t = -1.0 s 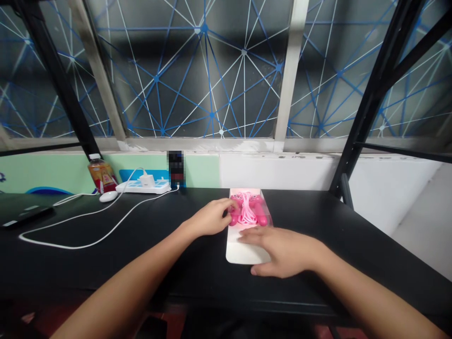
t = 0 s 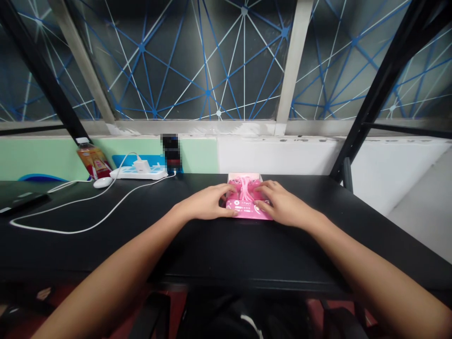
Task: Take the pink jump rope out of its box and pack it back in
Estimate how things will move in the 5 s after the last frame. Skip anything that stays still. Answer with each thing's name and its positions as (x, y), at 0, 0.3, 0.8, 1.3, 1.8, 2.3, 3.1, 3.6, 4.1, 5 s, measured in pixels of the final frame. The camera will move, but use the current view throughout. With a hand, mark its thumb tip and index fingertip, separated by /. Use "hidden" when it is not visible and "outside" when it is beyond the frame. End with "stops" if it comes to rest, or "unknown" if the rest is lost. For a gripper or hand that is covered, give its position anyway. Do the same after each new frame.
pink jump rope: (244, 190) (244, 190) (239, 192) (242, 190) (244, 190) (245, 190) (245, 187) (245, 187) (243, 185) (241, 176)
pink printed cardboard insert tray: (246, 200) (245, 200) (239, 201) (243, 199) (245, 199) (246, 201) (246, 198) (247, 199) (244, 198) (243, 188)
clear plastic box: (246, 192) (245, 193) (239, 194) (243, 193) (245, 193) (246, 194) (246, 192) (247, 193) (244, 192) (243, 181)
left hand: (237, 212)/(240, 194) (236, 214)/(239, 196) (231, 215)/(234, 198) (235, 205)/(237, 198) (237, 206)/(239, 197) (238, 216)/(241, 195) (231, 206)/(237, 191) (225, 211)/(236, 195) (229, 205)/(231, 193) (232, 187)/(233, 184)
right hand: (257, 204)/(252, 194) (256, 203)/(251, 194) (250, 221)/(245, 199) (254, 218)/(248, 198) (256, 218)/(249, 197) (256, 220)/(250, 196) (260, 207)/(255, 191) (272, 211)/(256, 193) (260, 206)/(256, 192) (261, 186)/(257, 186)

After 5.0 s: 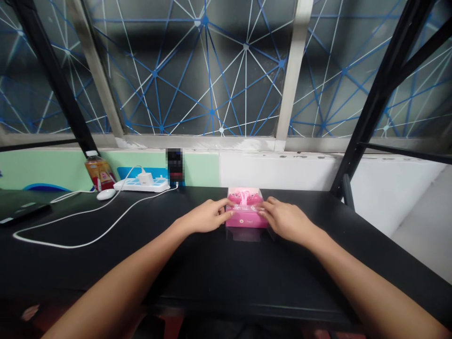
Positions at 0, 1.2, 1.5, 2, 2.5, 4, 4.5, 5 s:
pink jump rope: (244, 200) (246, 235) (250, 249) (249, 250) (247, 248) (249, 233) (246, 219) (245, 219)
pink printed cardboard insert tray: (246, 213) (247, 253) (252, 272) (251, 272) (251, 272) (251, 252) (248, 233) (247, 226)
left hand: (236, 213)/(237, 208) (236, 211)/(231, 208) (235, 209)/(232, 198) (240, 237)/(235, 227) (238, 235)/(232, 227) (228, 222)/(238, 214) (228, 223)/(238, 222) (237, 229)/(239, 221)
right hand: (262, 212)/(259, 210) (264, 297)/(258, 304) (277, 304)/(256, 293) (257, 236)/(256, 226) (256, 232)/(257, 224) (247, 296)/(237, 272) (247, 279)/(237, 255) (261, 236)/(254, 214)

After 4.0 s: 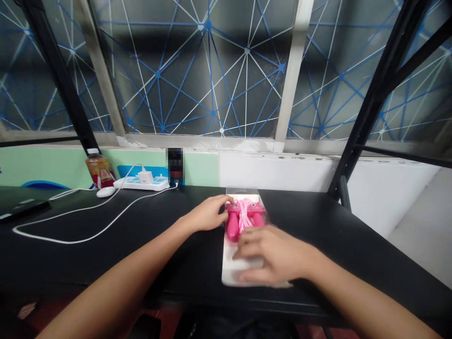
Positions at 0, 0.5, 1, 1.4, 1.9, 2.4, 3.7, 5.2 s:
pink jump rope: (245, 218) (243, 207) (242, 207) (243, 201) (244, 202) (244, 201) (244, 202) (243, 208)
pink printed cardboard insert tray: (247, 240) (244, 223) (244, 218) (244, 212) (245, 214) (245, 212) (245, 213) (243, 224)
left hand: (226, 212)/(236, 206) (226, 213)/(235, 213) (235, 218)/(236, 212) (231, 218)/(236, 208) (229, 219)/(235, 210) (233, 218)/(240, 208) (230, 217)/(239, 211) (234, 213)/(235, 210)
right hand: (242, 275)/(233, 256) (243, 262)/(234, 242) (256, 225)/(251, 206) (261, 218)/(258, 210) (267, 224)/(260, 214) (259, 238)/(254, 225) (263, 220)/(250, 210) (252, 253)/(251, 260)

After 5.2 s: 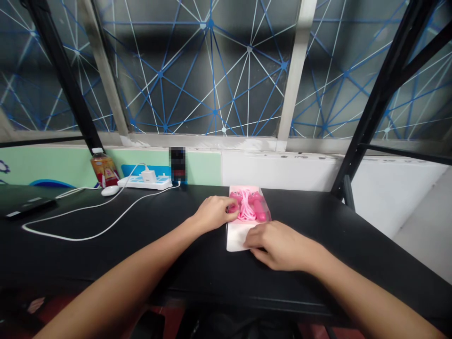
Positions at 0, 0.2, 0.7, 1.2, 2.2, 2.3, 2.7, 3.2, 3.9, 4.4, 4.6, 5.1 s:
pink jump rope: (246, 207) (247, 215) (248, 232) (250, 234) (248, 233) (249, 233) (248, 232) (244, 233) (249, 219) (251, 212) (251, 208) (248, 207)
pink printed cardboard insert tray: (246, 223) (247, 235) (249, 256) (252, 257) (252, 257) (252, 257) (251, 254) (250, 255) (253, 235) (253, 236) (251, 225) (249, 219)
clear plastic box: (248, 203) (247, 202) (247, 196) (247, 194) (247, 194) (247, 194) (247, 194) (243, 197) (250, 202) (251, 204) stops
left hand: (237, 212)/(238, 209) (237, 204)/(234, 202) (238, 204)/(237, 193) (241, 225)/(235, 216) (239, 223)/(236, 216) (238, 222)/(235, 215) (237, 207)/(235, 198) (231, 206)/(231, 200) (231, 213)/(240, 209) (231, 212)/(239, 210) (232, 213)/(240, 213) (239, 211)/(240, 211)
right hand: (256, 252)/(254, 259) (263, 271)/(252, 275) (277, 303)/(251, 282) (262, 229)/(257, 216) (250, 243)/(248, 217) (243, 268)/(237, 229) (245, 264)/(234, 237) (241, 274)/(231, 240) (243, 238)/(243, 224) (245, 296)/(233, 259) (243, 269)/(235, 238) (262, 229)/(255, 205)

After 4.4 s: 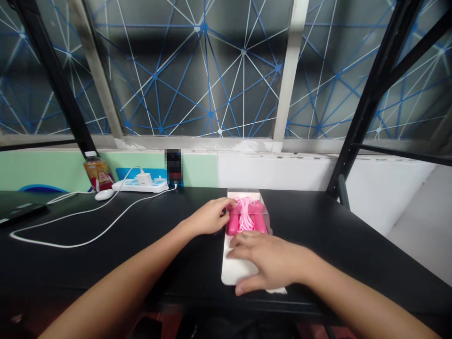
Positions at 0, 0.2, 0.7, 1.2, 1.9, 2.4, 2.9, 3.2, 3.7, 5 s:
pink jump rope: (246, 215) (246, 211) (243, 209) (245, 206) (245, 202) (243, 201) (244, 202) (244, 203) (244, 203) hidden
pink printed cardboard insert tray: (248, 239) (247, 228) (245, 222) (246, 214) (247, 214) (243, 213) (244, 214) (245, 216) (245, 216) hidden
left hand: (227, 215)/(235, 213) (227, 216)/(236, 216) (235, 214)/(236, 213) (234, 234)/(237, 216) (228, 222)/(235, 213) (230, 222)/(236, 211) (231, 222)/(236, 211) (230, 223)/(237, 212) (229, 221)/(240, 215) (235, 209)/(233, 206)
right hand: (240, 300)/(228, 263) (239, 273)/(231, 241) (258, 231)/(251, 207) (259, 220)/(255, 207) (268, 225)/(265, 217) (263, 223)/(260, 224) (260, 232)/(259, 226) (262, 222)/(256, 217) (264, 221)/(254, 214) unknown

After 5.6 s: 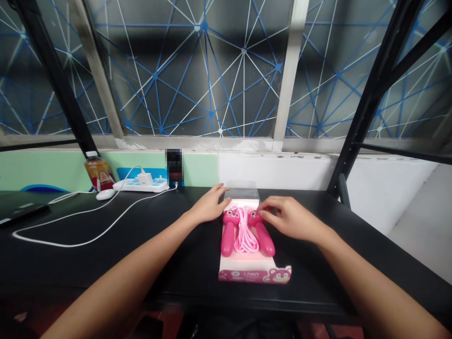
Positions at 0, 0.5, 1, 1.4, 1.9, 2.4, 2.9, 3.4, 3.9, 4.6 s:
pink jump rope: (245, 230) (244, 230) (247, 228) (245, 230) (242, 217) (244, 205) (243, 204) (243, 200) stops
pink printed cardboard insert tray: (246, 250) (246, 250) (246, 250) (249, 249) (247, 235) (246, 223) (245, 215) (244, 212) stops
clear plastic box: (242, 194) (244, 195) (244, 195) (243, 194) (243, 202) (246, 201) (245, 205) stops
left hand: (230, 200)/(230, 192) (233, 218)/(230, 216) (239, 218)/(235, 214) (229, 206)/(233, 198) (226, 213)/(235, 209) (226, 213)/(234, 212) (237, 219)/(238, 208) (231, 217)/(233, 209) (221, 224)/(232, 212) (229, 220)/(236, 207)
right hand: (261, 216)/(257, 217) (257, 220)/(257, 215) (247, 242)/(240, 225) (248, 255)/(232, 235) (244, 238)/(237, 227) (239, 267)/(232, 245) (256, 222)/(252, 203) (260, 214)/(259, 210) (265, 226)/(259, 215) (258, 235)/(253, 226)

